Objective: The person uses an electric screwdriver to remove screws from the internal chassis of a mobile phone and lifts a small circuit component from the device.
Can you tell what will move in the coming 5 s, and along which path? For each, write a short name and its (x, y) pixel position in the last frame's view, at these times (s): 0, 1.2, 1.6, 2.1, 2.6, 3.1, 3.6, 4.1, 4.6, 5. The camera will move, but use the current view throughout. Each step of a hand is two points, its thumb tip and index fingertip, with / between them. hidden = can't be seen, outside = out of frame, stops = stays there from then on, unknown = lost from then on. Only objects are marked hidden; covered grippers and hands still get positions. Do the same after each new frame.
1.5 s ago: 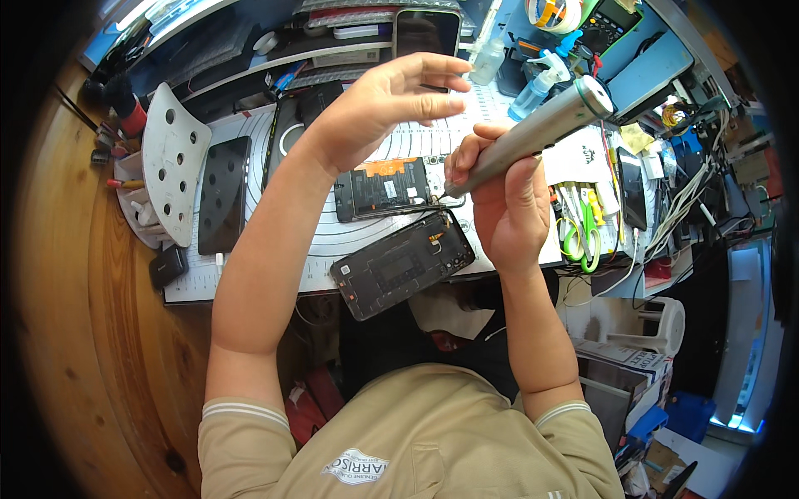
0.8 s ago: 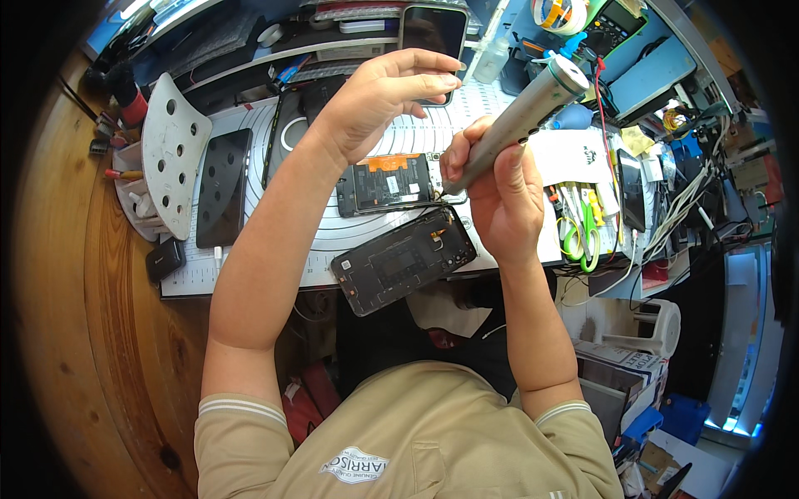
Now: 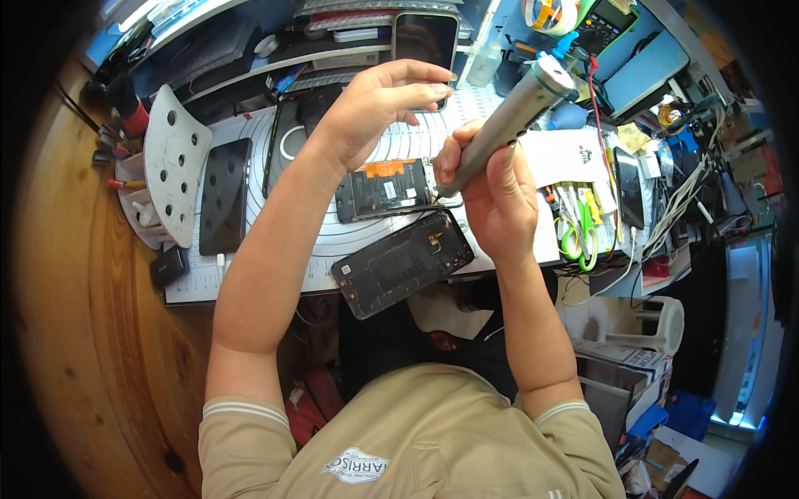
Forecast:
silver electric screwdriver: (502, 128) (588, 97) (595, 96) (591, 91) (563, 96) (531, 118) (524, 117) (538, 112) (551, 107) (523, 88)
left hand: (438, 88)/(450, 78) (467, 145)/(463, 140) (465, 141)/(463, 133) (462, 139)/(460, 131) (460, 160)/(461, 152) (428, 102)/(442, 93) (429, 102)/(444, 95) (428, 103)/(442, 97) (427, 106)/(439, 99) (439, 129)/(440, 120)
right hand: (519, 148)/(466, 128) (626, 122)/(565, 66) (638, 124)/(576, 62) (630, 115)/(563, 57) (586, 116)/(523, 77) (543, 133)/(491, 112) (534, 132)/(485, 116) unknown

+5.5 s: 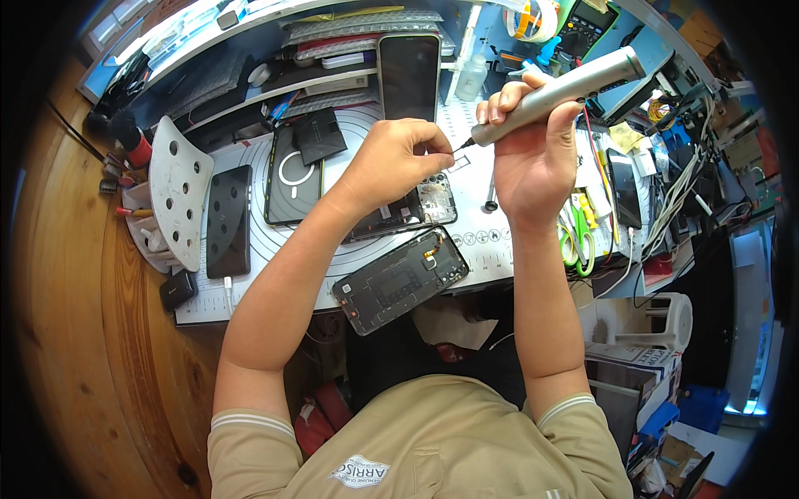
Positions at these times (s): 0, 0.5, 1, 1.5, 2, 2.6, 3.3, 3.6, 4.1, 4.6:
silver electric screwdriver: (551, 97) (559, 94) (538, 89) (451, 94) (447, 95) (441, 97) (615, 120) (607, 169) (614, 185) (639, 213)
left hand: (450, 163)/(447, 156) (448, 159)/(448, 151) (443, 157)/(445, 146) (378, 91)/(389, 72) (382, 92)/(392, 74) (380, 95)/(392, 76) (400, 149)/(400, 130) (377, 211)/(378, 158) (374, 222)/(372, 167) (384, 226)/(386, 199)
right hand: (588, 113)/(526, 74) (600, 113)/(535, 70) (573, 105)/(511, 68) (471, 98)/(428, 95) (466, 101)/(424, 98) (457, 103)/(417, 103) (587, 129)/(579, 107) (601, 176)/(611, 169) (602, 185)/(608, 174) (418, 291)/(401, 305)

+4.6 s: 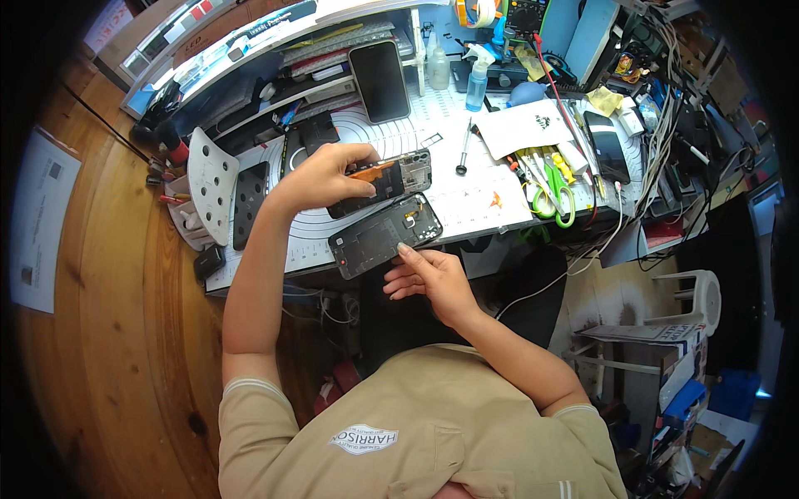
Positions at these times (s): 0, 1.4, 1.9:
opened phone chassis with orange battery tab: (381, 182) (348, 191) (373, 211)
black phone back cover: (386, 235) (373, 187) (396, 206)
left hand: (370, 197)/(371, 176) (348, 217)/(360, 188) (365, 227)/(390, 190)
right hand: (403, 251)/(393, 268) (354, 266)/(377, 219) (391, 284)/(405, 228)

